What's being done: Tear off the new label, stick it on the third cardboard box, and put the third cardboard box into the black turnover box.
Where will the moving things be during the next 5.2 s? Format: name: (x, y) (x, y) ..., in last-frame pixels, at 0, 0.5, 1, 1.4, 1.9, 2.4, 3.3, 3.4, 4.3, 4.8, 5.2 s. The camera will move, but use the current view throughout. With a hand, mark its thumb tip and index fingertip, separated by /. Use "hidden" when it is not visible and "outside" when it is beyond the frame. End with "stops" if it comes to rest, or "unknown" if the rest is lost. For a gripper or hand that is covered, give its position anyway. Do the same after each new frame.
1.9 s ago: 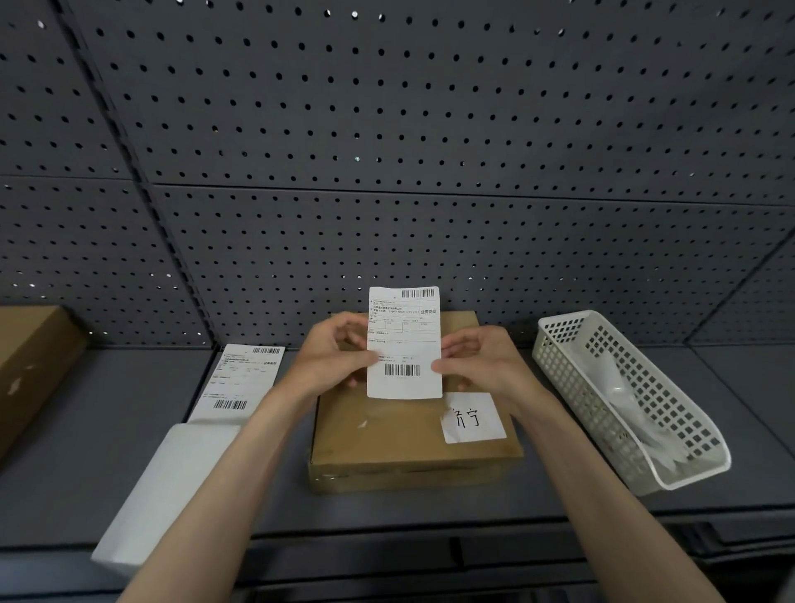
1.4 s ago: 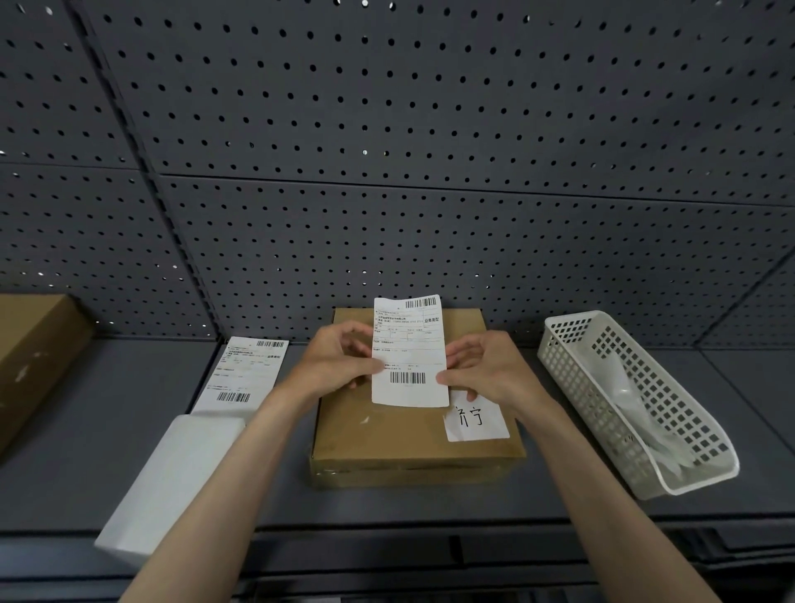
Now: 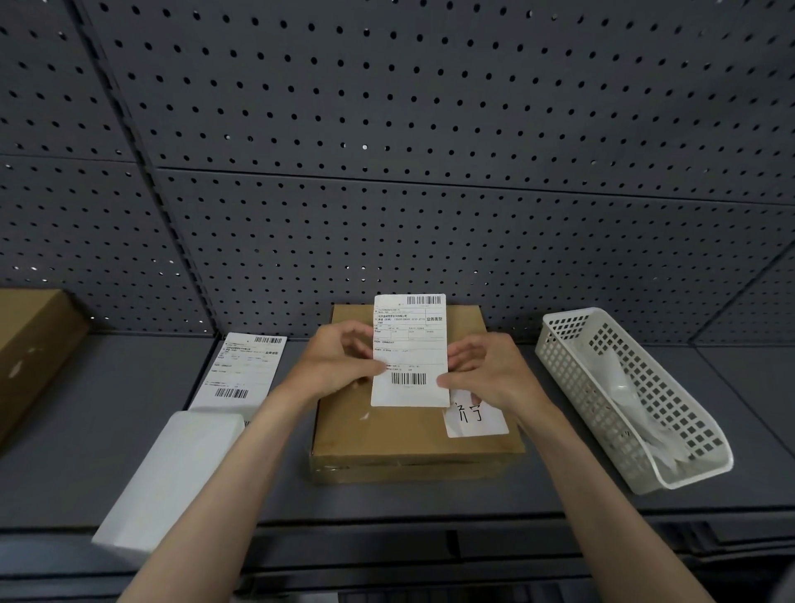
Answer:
left hand: (384, 369)/(381, 341) (389, 376)/(385, 343) (399, 361)/(376, 348) (399, 384)/(400, 370) (386, 384)/(393, 366) (381, 376)/(383, 351) (397, 355)/(387, 316) (401, 356)/(386, 316) (399, 348)/(395, 310) (397, 387)/(402, 343) (393, 414)/(404, 378)
right hand: (439, 385)/(444, 362) (435, 387)/(442, 361) (435, 385)/(448, 355) (420, 396)/(407, 377) (440, 388)/(431, 372) (437, 381)/(434, 365) (423, 355)/(426, 331) (423, 353)/(430, 326) (416, 348)/(417, 319) (422, 386)/(409, 362) (420, 414)/(407, 387)

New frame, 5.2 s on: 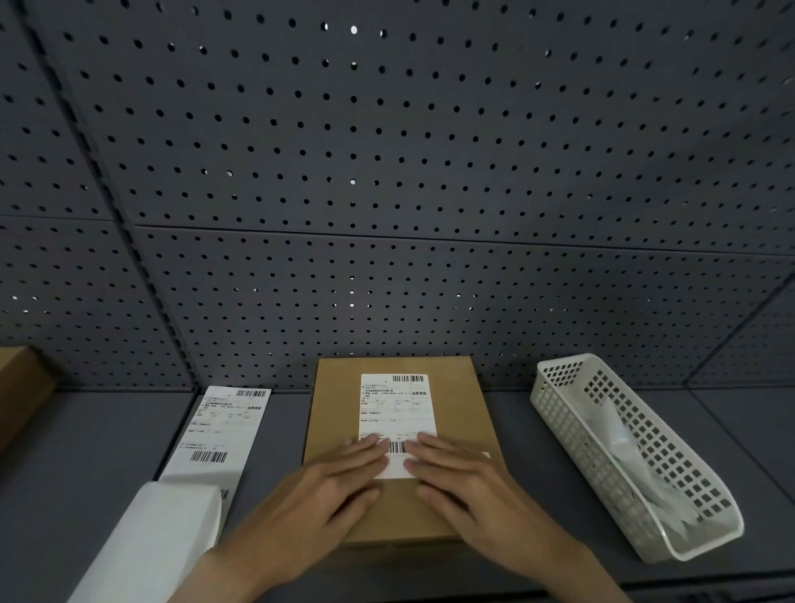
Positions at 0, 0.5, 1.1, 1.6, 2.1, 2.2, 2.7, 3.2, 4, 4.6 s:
white shipping label: (396, 423) (399, 425) (396, 426) (346, 397) (110, 467) (15, 524) hidden hidden outside outside
cardboard box with handwritten note: (400, 454) (400, 454) (400, 455) (353, 419) (134, 483) (54, 537) hidden hidden outside outside
left hand: (384, 488)/(396, 444) (340, 490)/(342, 451) (348, 459)/(334, 440) (295, 454)/(265, 406) (29, 602)/outside outside unknown
right hand: (414, 486)/(399, 452) (453, 473)/(457, 473) (453, 457)/(459, 453) (410, 442)/(423, 421) (232, 475)/(244, 436) (167, 513)/(184, 462) outside unknown

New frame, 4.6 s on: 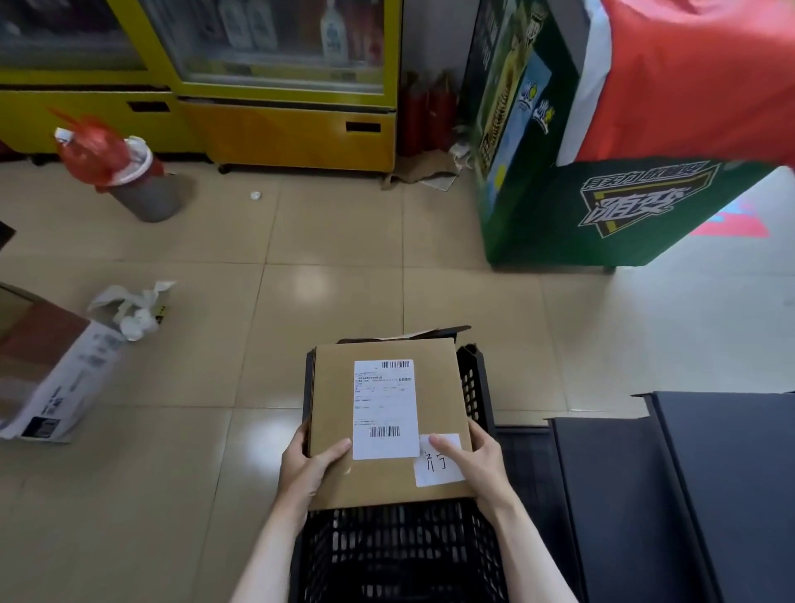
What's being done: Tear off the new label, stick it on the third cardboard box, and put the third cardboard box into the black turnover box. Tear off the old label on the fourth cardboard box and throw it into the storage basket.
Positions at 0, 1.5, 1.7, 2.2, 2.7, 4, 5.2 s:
left hand: (350, 447)/(331, 423) outside/(710, 526) unknown
right hand: (430, 443)/(442, 422) outside unknown

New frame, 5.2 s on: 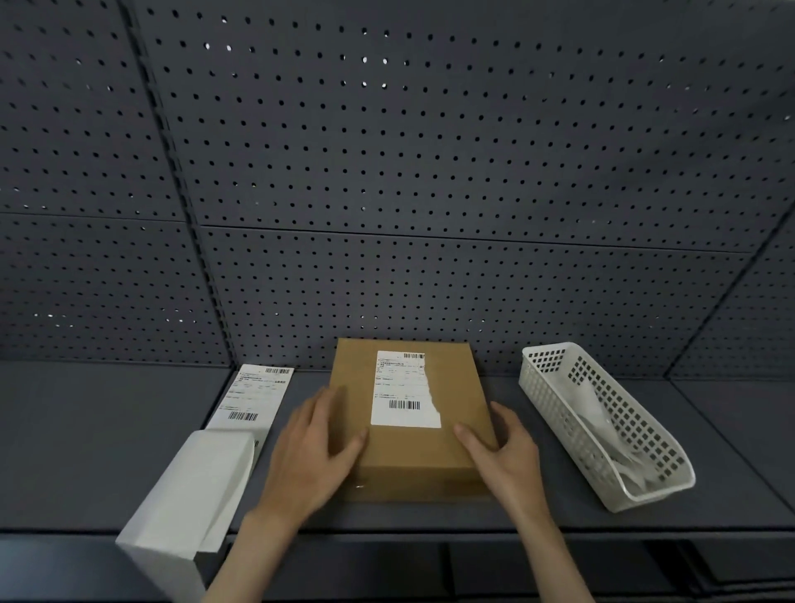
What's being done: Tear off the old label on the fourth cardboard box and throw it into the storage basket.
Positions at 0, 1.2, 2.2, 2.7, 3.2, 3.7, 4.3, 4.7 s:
left hand: (365, 427)/(339, 383) (373, 437)/(356, 387) stops
right hand: (456, 426)/(486, 401) (372, 414)/(373, 411) (374, 417)/(374, 421) stops

